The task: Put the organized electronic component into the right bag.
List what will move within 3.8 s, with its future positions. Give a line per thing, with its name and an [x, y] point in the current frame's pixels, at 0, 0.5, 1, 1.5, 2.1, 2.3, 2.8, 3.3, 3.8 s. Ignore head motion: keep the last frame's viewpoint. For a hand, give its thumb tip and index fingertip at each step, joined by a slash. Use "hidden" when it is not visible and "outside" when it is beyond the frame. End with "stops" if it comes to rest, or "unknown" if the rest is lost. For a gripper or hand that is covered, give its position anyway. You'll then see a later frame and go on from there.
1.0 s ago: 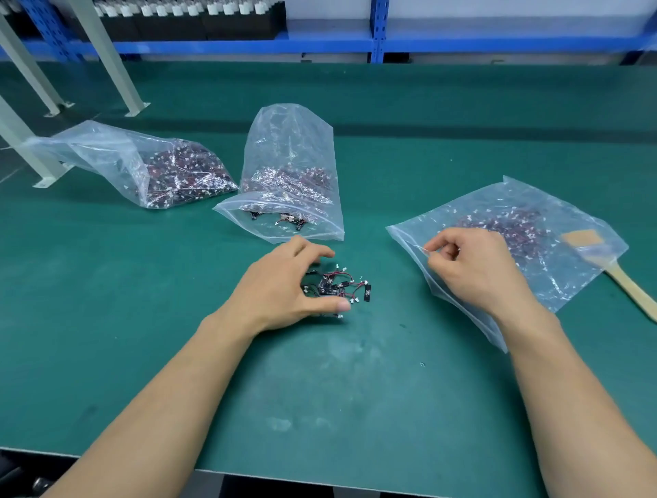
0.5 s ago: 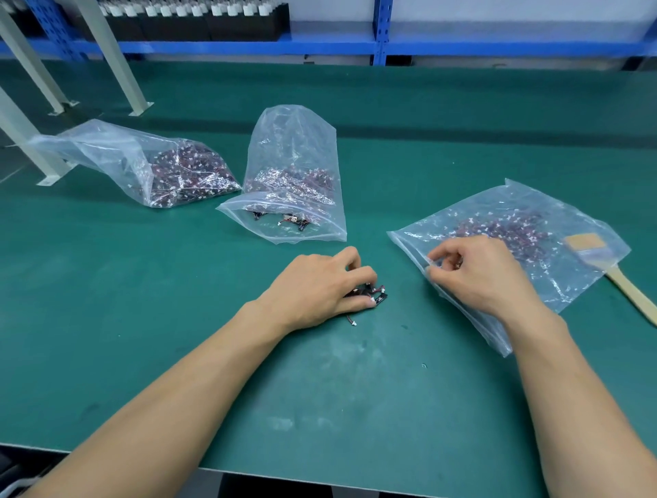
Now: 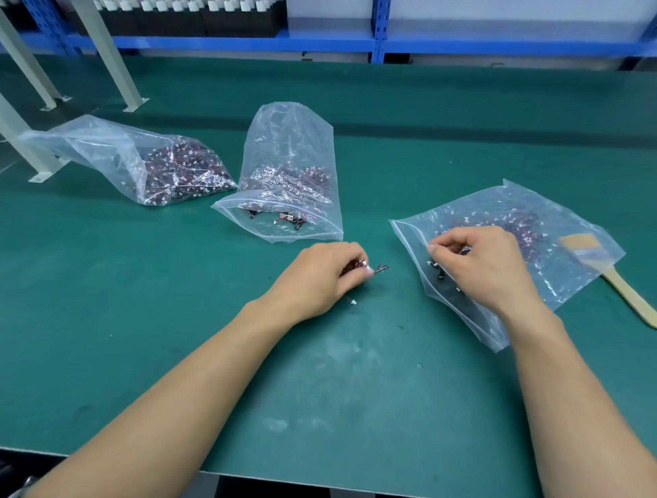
bunch of small wired electronic components: [358, 269] [421, 256] [428, 264] [433, 269] [433, 269] [433, 269] [442, 272] [447, 274] hidden
left hand: [370, 271]/[359, 274] [417, 253]/[403, 263] [424, 242]/[417, 242] [410, 252]/[423, 207] [419, 241]/[423, 211] [421, 243]/[413, 227] [437, 283]/[422, 283] [436, 281]/[435, 270] [419, 281]/[418, 271]
right hand: [434, 247]/[429, 254] [438, 228]/[433, 235] [435, 226]/[432, 233] [435, 224]/[432, 230] [432, 226]/[430, 233] [432, 227]/[430, 234] [436, 225]/[436, 232] [433, 231]/[431, 236] [414, 239]/[418, 243]

